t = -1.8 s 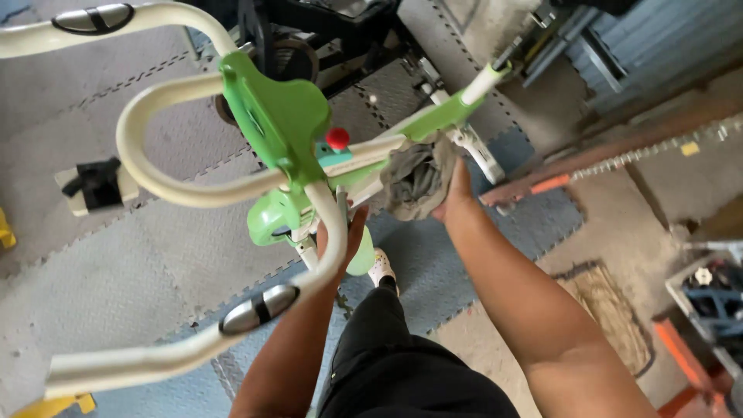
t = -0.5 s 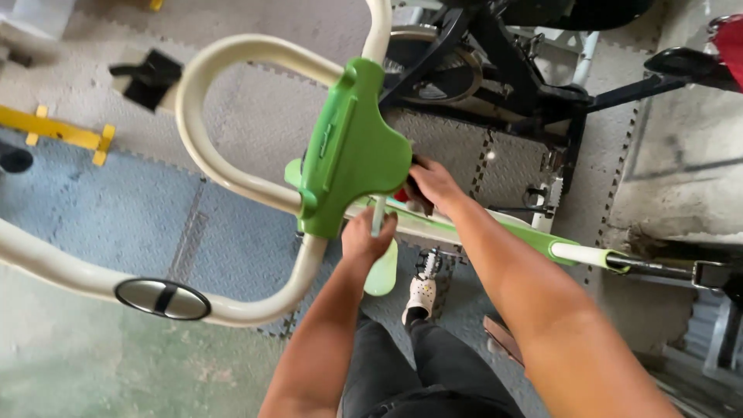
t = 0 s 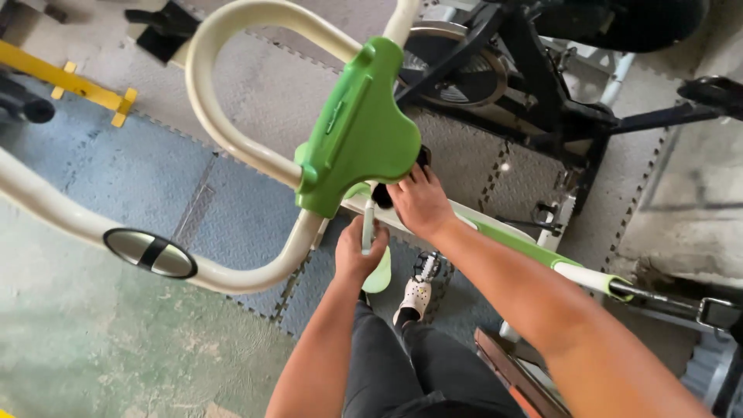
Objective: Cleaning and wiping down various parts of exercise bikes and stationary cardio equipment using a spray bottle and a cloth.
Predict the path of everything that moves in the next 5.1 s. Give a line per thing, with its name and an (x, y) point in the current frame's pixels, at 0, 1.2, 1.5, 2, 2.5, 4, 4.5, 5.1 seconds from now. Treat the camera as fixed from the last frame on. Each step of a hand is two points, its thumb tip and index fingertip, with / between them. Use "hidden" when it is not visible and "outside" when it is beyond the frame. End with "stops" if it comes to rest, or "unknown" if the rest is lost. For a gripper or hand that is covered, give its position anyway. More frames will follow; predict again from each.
light green spray bottle: (375, 261) (344, 262) (335, 263) (345, 265) (384, 260) (405, 273) (397, 275) (364, 284)
dark cleaning cloth with grey edge: (401, 180) (413, 194) (400, 195) (416, 196) (434, 199) (443, 207) (469, 242) (434, 240)
left hand: (383, 229)/(375, 223) (349, 227)/(350, 227) (337, 220)/(333, 230) (361, 241)/(358, 227) (398, 245)/(393, 236) (411, 259)/(412, 250) (402, 263)/(402, 252) (375, 269)/(374, 260)
right hand: (393, 197)/(387, 175) (420, 183)/(418, 173) (414, 180)/(407, 162) (433, 184)/(429, 171) (409, 221)/(425, 188) (429, 224)/(435, 205) (462, 241)/(476, 233) (432, 255)/(434, 243)

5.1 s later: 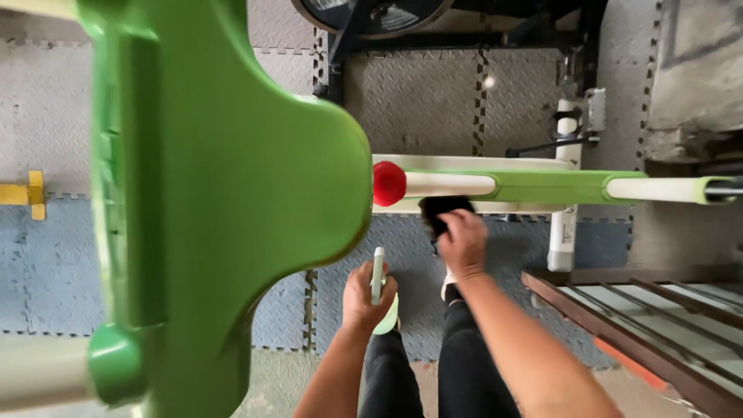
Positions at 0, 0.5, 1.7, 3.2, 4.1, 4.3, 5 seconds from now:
light green spray bottle: (384, 304) (368, 319) (404, 272) (426, 282) (513, 241) (513, 240) (507, 237)
dark cleaning cloth with grey edge: (443, 214) (335, 249) (493, 212) (472, 205) (539, 166) (588, 163) (563, 152)
left hand: (389, 281)/(384, 271) (372, 294)/(368, 282) (419, 238)/(411, 238) (443, 249)/(433, 241) (530, 206)/(514, 201) (528, 207)/(511, 202) (519, 202)/(501, 202)
right hand: (449, 232)/(444, 217) (358, 258)/(347, 248) (487, 229)/(475, 213) (462, 210)/(461, 198) (516, 199)/(514, 172) (564, 185)/(570, 158) (550, 164)/(550, 154)

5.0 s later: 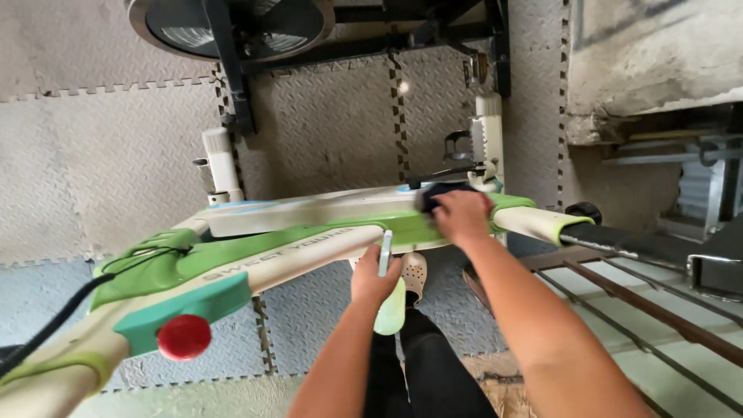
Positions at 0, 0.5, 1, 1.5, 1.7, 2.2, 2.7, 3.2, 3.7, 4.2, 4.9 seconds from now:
light green spray bottle: (390, 297) (381, 301) (316, 314) (286, 326) (273, 323) (289, 318) (326, 296) (317, 300) (349, 299) (361, 312) (438, 286)
dark cleaning cloth with grey edge: (448, 197) (371, 210) (264, 239) (223, 236) (166, 240) (184, 245) (336, 198) (256, 212) (418, 182) (447, 205) (508, 185)
left hand: (399, 260)/(386, 258) (388, 260)/(375, 258) (309, 284)/(298, 282) (264, 289)/(261, 282) (252, 289)/(249, 280) (272, 285)/(275, 278) (320, 259)/(318, 254) (308, 266)/(310, 262) (351, 261)/(349, 255) (377, 271)/(374, 263) (469, 261)/(462, 250)
right hand: (436, 210)/(438, 198) (375, 214)/(372, 202) (279, 248)/(269, 232) (234, 241)/(230, 236) (194, 253)/(180, 244) (205, 250)/(192, 240) (350, 211)/(344, 201) (282, 219)/(260, 218) (417, 204)/(410, 189) (445, 224)/(439, 205) (485, 216)/(493, 213)

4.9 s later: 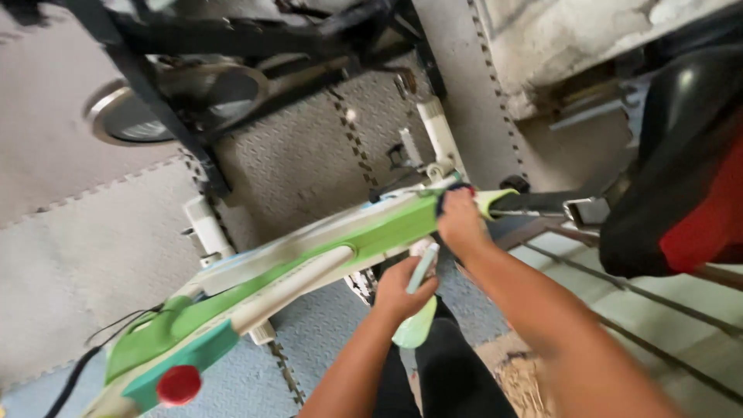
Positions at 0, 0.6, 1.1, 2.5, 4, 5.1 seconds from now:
light green spray bottle: (416, 313) (395, 338) (447, 305) (574, 251) (571, 263) (560, 264)
dark cleaning cloth with grey edge: (455, 197) (456, 210) (643, 233) (664, 187) (692, 110) (617, 39)
left hand: (434, 284)/(427, 274) (419, 299)/(412, 284) (506, 269)/(494, 242) (604, 238)/(625, 209) (612, 243)/(619, 218) (602, 232)/(604, 210)
right hand: (445, 230)/(452, 224) (465, 234)/(467, 226) (672, 285)/(686, 203) (662, 226)/(657, 199) (718, 136)/(704, 107) (632, 28)/(622, 27)

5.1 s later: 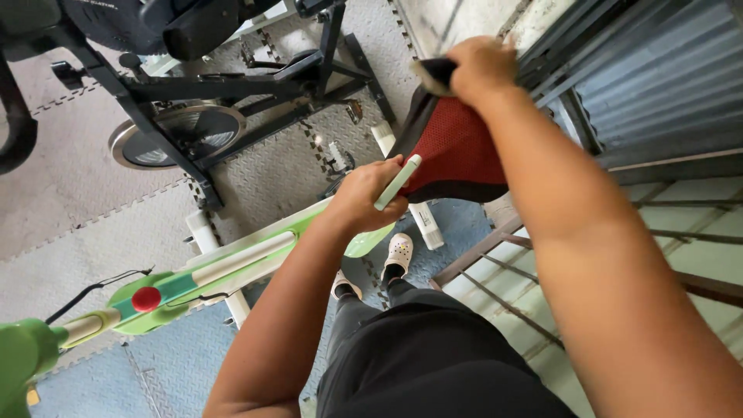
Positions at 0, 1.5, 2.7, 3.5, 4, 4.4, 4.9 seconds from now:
light green spray bottle: (374, 223) (388, 146) (382, 149) (401, 129) (391, 134) (359, 189) (364, 200)
dark cleaning cloth with grey edge: (437, 74) (434, 65) hidden (489, 71) (483, 63) (488, 89) (488, 114)
left hand: (399, 201)/(401, 187) (420, 107)/(399, 96) (414, 105)/(413, 103) (430, 138)/(395, 121) (420, 136)/(387, 113) (392, 175)/(363, 144) (385, 192)/(372, 164)
right hand: (442, 67)/(439, 66) (425, 87)/(436, 88) (433, 81)/(439, 104) (443, 125)/(483, 87) (438, 116)/(473, 80) (484, 108)/(522, 61) (494, 133)/(475, 117)

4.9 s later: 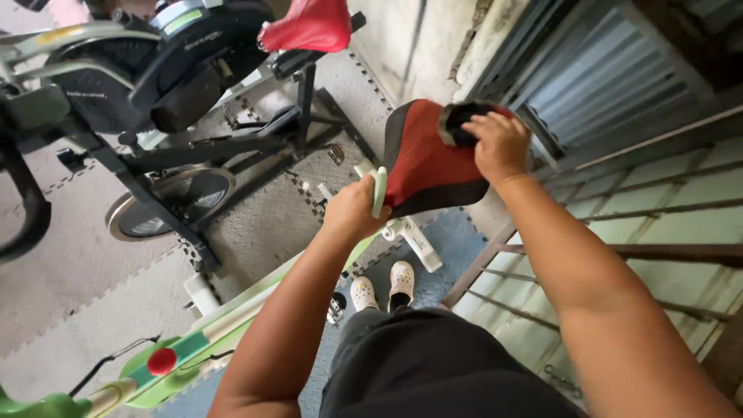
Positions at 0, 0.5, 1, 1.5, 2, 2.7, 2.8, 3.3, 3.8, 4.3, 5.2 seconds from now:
light green spray bottle: (370, 218) (367, 221) (365, 224) (362, 224) (361, 222) (362, 226) (362, 224) (360, 226) (354, 231) (328, 245) (326, 252)
dark cleaning cloth with grey edge: (467, 123) (470, 138) (462, 180) (426, 187) (441, 174) (447, 185) (471, 181) (455, 182) (407, 196) (422, 173) (375, 170)
left hand: (388, 208)/(371, 185) (392, 207)/(371, 187) (391, 205)/(373, 181) (388, 192)/(369, 176) (391, 196)/(370, 179) (393, 197)/(371, 178) (393, 196)/(371, 177) (390, 194)/(371, 174) (387, 194)/(367, 177) (353, 209)/(347, 193) (352, 224)/(358, 203)
right hand: (475, 139)/(456, 128) (481, 162)/(468, 143) (458, 209)/(449, 192) (416, 214)/(409, 193) (422, 202)/(435, 175) (436, 215)/(432, 187) (456, 210)/(461, 181) (437, 207)/(453, 178) (402, 216)/(425, 185) (388, 191)/(389, 170) (387, 181)/(367, 180)

